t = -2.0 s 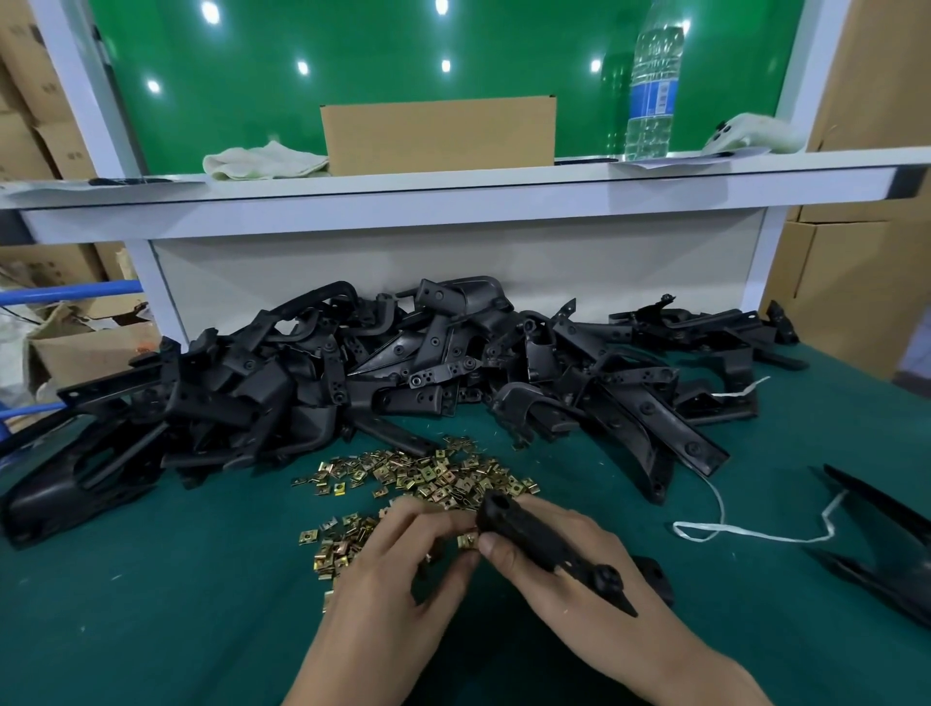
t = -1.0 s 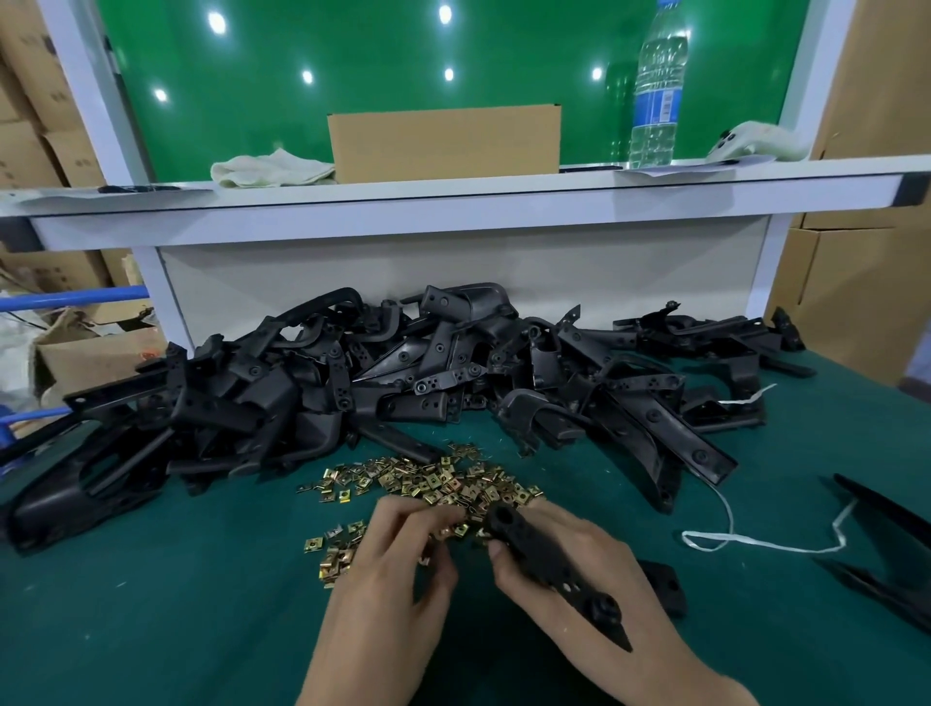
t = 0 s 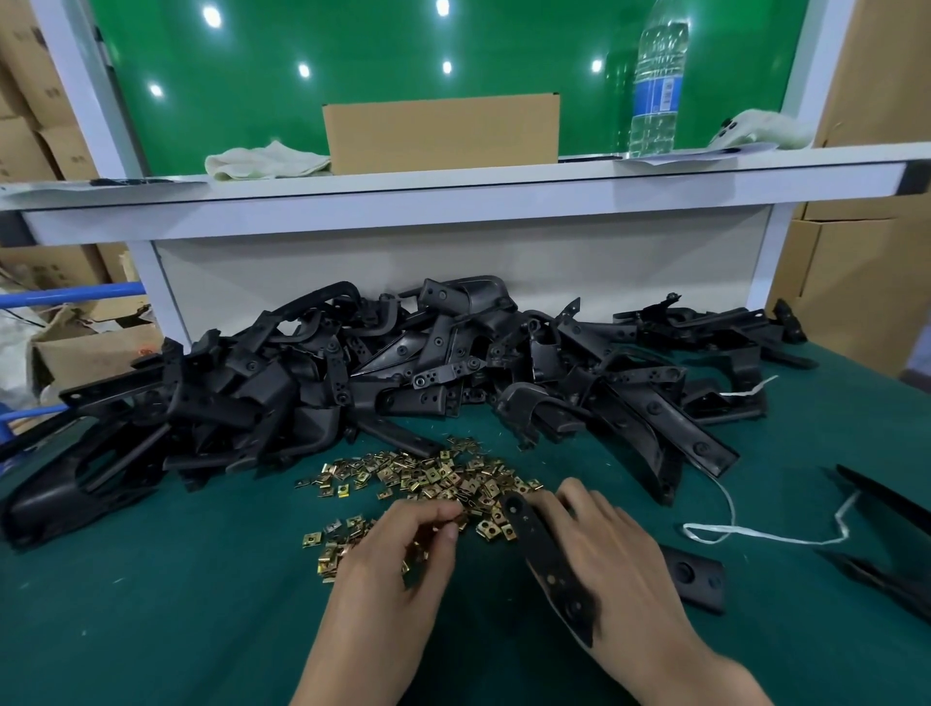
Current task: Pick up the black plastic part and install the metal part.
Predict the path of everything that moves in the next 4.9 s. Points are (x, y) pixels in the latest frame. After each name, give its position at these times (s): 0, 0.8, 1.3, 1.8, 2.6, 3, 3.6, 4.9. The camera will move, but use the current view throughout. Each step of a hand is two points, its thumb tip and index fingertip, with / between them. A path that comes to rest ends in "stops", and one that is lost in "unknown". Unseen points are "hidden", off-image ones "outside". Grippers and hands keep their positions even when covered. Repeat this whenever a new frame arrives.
brass metal clip: (449, 521) (454, 517) (457, 526) (449, 518) (453, 523) (454, 516) (456, 517) (476, 531)
left hand: (457, 538)/(465, 520) (439, 525)/(461, 501) (444, 520)/(463, 512) (434, 515)/(455, 529) (433, 516)/(455, 537) (445, 522)/(457, 498) (451, 526)/(462, 502) (471, 531)/(480, 522)
right hand: (518, 559)/(510, 507) (531, 559)/(530, 511) (532, 555)/(530, 517) (529, 559)/(531, 519) (535, 556)/(530, 520) (534, 556)/(528, 523) (533, 558)/(530, 516) (536, 562)/(531, 512)

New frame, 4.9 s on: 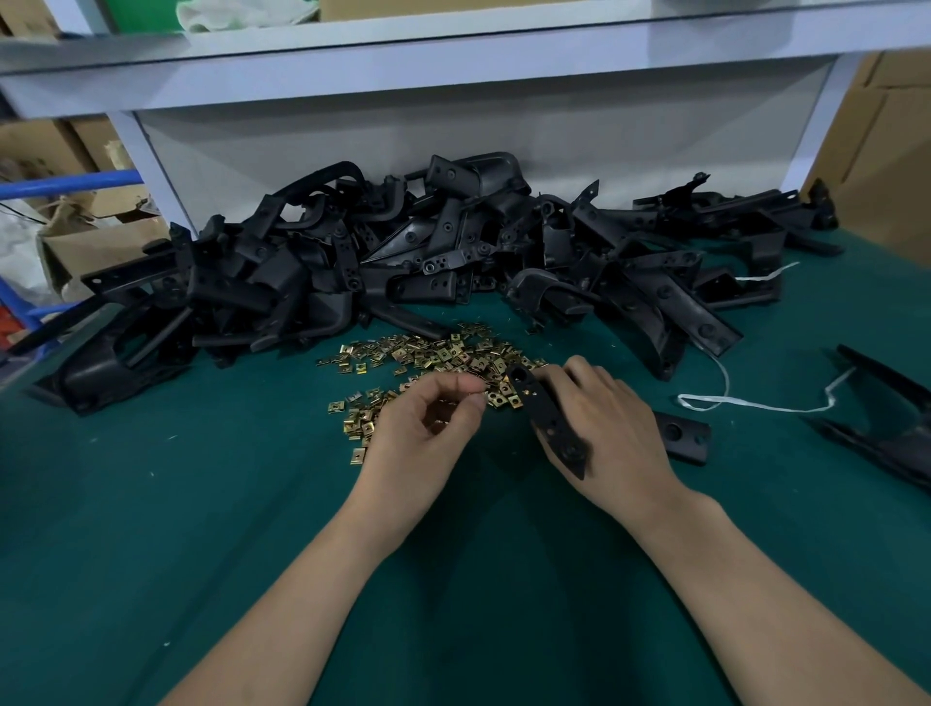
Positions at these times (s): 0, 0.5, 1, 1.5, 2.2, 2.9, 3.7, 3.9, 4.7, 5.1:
black plastic bracket: (553, 422) (553, 424) (550, 427) (547, 429) (545, 432) (542, 434) (530, 434) (529, 434) (522, 437) (533, 432)
brass metal clip: (484, 393) (488, 397) (507, 401) (505, 402) (506, 403) (496, 398) (491, 401) (491, 401) (484, 399) (504, 403)
left hand: (480, 395)/(488, 385) (479, 401)/(484, 396) (495, 403)/(508, 392) (499, 408)/(500, 405) (503, 408)/(504, 405) (502, 405)/(494, 384) (497, 413)/(475, 405) (495, 410)/(473, 409) (494, 409)/(474, 416) (491, 403)/(494, 390)
right hand: (539, 426)/(535, 384) (538, 426)/(536, 384) (535, 430)/(538, 387) (530, 434)/(534, 391) (529, 438)/(530, 392) (527, 442)/(525, 393) (529, 451)/(505, 372) (528, 446)/(503, 363) (515, 429)/(501, 348) (525, 438)/(512, 357)

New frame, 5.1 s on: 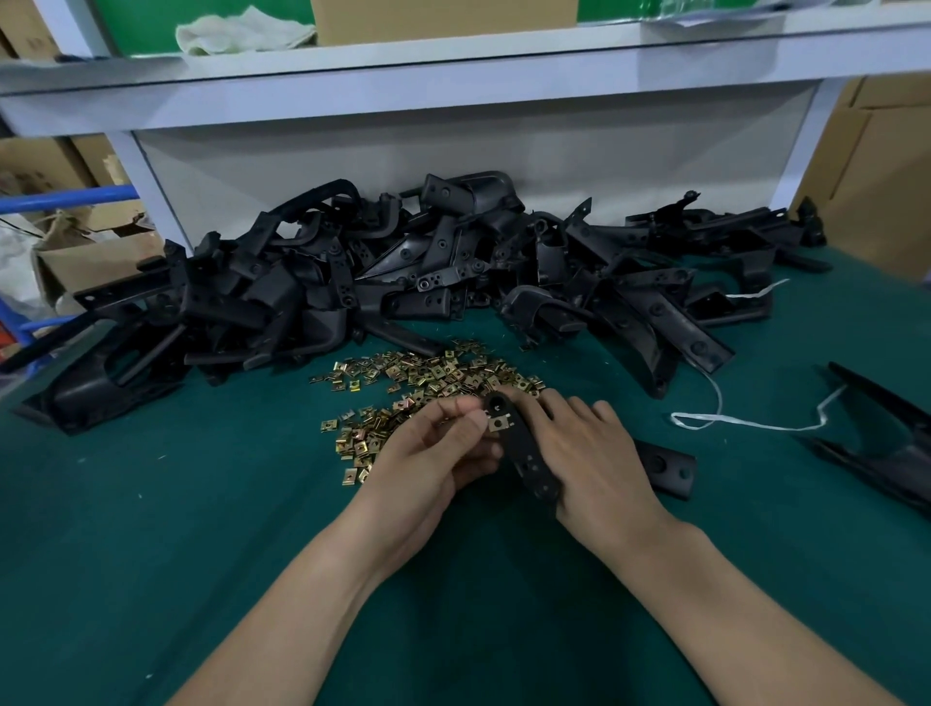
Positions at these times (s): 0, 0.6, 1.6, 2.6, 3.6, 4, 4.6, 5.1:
brass metal clip: (498, 424) (499, 425) (494, 424) (507, 415) (517, 404) stops
left hand: (484, 423)/(487, 410) (489, 434)/(486, 413) (487, 430)/(494, 413) (486, 423)/(480, 402) (401, 413)/(391, 417) (452, 427)/(446, 420) (466, 415)/(489, 386) (462, 414)/(483, 388)
right hand: (519, 457)/(505, 376) (512, 449)/(499, 380) (519, 453)/(504, 366) (531, 465)/(512, 371) (533, 456)/(545, 351) (542, 457)/(538, 358) stops

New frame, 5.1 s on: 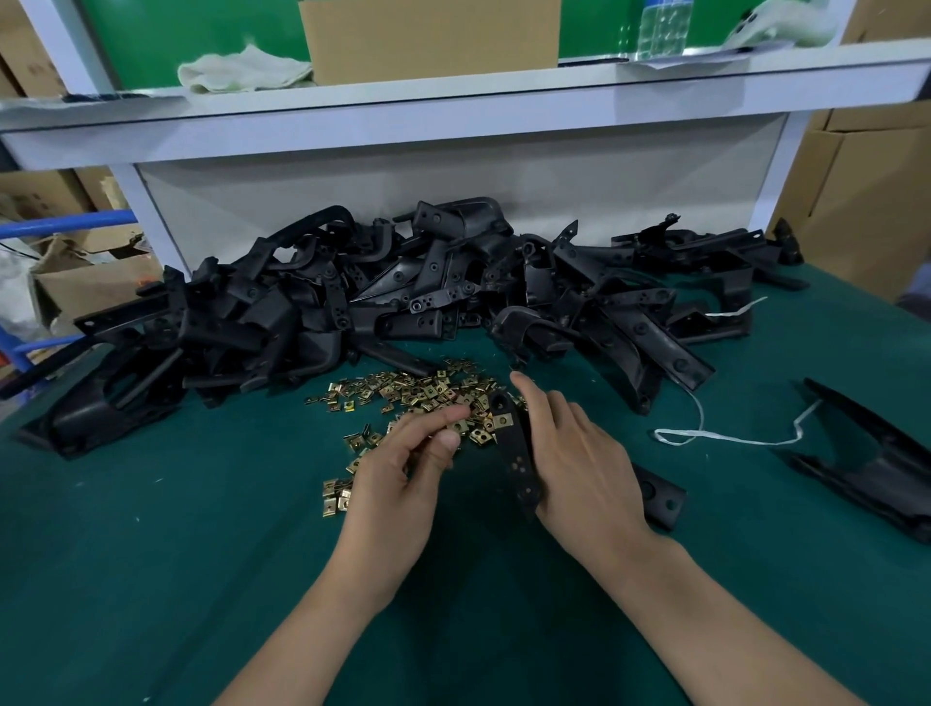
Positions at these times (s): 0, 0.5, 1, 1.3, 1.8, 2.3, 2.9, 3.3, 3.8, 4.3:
brass metal clip: (457, 426) (463, 434) (474, 436) (444, 421) (445, 424) (451, 437) (453, 434) (459, 434) (464, 434) (485, 442)
left hand: (452, 434)/(471, 409) (476, 447)/(463, 423) (474, 441)/(469, 436) (439, 419)/(450, 443) (436, 417)/(445, 440) (443, 422)/(450, 440) (441, 428)/(462, 411) (446, 436)/(466, 410) (455, 438)/(468, 415) (476, 449)/(486, 438)

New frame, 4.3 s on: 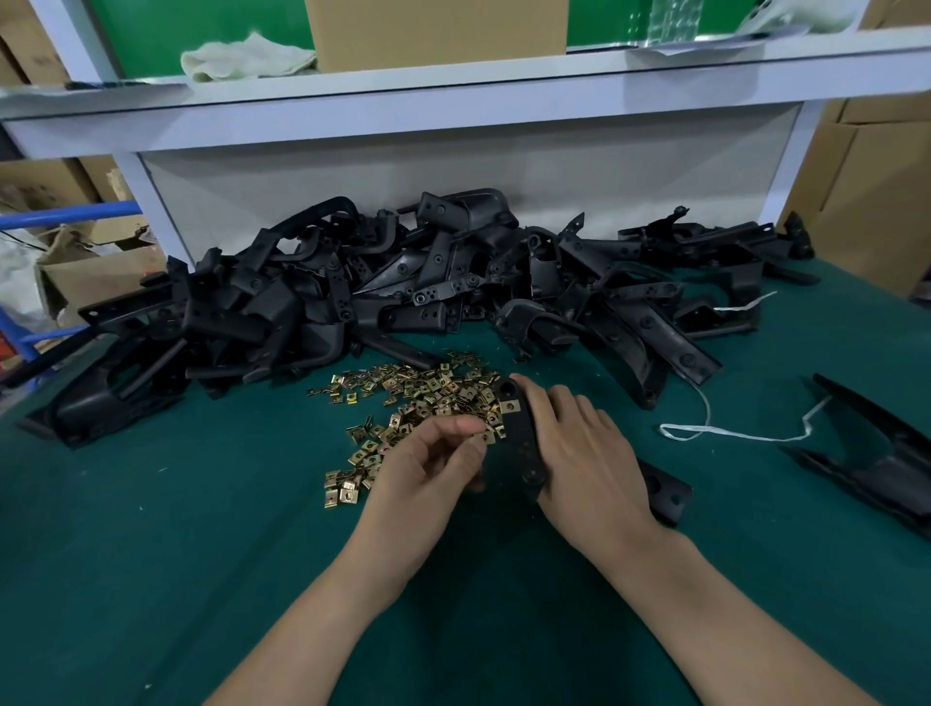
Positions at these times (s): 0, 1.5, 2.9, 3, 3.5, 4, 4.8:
brass metal clip: (487, 435) (505, 452) (499, 460) (499, 460) (502, 466) (505, 465) hidden
left hand: (478, 442)/(489, 431) (499, 460)/(507, 450) (486, 461)/(512, 457) (486, 461)/(512, 459) (492, 464)/(508, 487) (496, 467)/(507, 484) (511, 457)/(524, 467)
right hand: (526, 470)/(520, 377) (524, 472)/(520, 378) (525, 470)/(516, 376) (525, 471)/(514, 376) (509, 466)/(504, 380) (497, 466)/(507, 379) (522, 438)/(521, 355)

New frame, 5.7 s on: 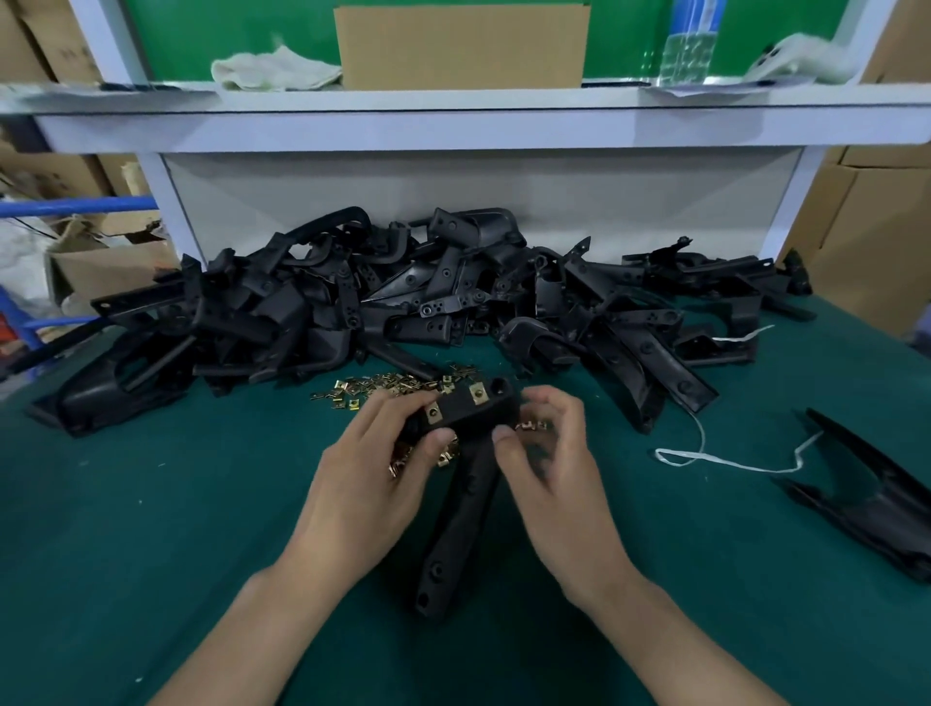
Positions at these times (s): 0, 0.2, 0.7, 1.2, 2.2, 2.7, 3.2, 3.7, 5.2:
black plastic bracket: (468, 466) (469, 483) (470, 499) (472, 502) (472, 501) (453, 376) (457, 380) (453, 380) hidden
brass metal clip: (479, 393) (494, 412) (508, 425) (508, 426) (506, 424) (503, 450) (504, 454) (500, 448) hidden
brass metal clip: (433, 413) (446, 425) (457, 433) (459, 435) (458, 431) (459, 457) (461, 458) (458, 453) hidden
left hand: (444, 427)/(436, 393) (450, 439)/(448, 402) (460, 445)/(457, 412) (462, 446)/(461, 412) (462, 446)/(457, 414) (444, 428)/(445, 479) (429, 422)/(441, 503) (435, 428)/(441, 489) unknown
right hand: (501, 433)/(517, 388) (487, 431)/(501, 377) (492, 445)/(493, 410) (498, 449)/(493, 412) (487, 438)/(493, 405) (542, 402)/(499, 451) (542, 409)/(504, 453) (536, 407)/(498, 454) unknown

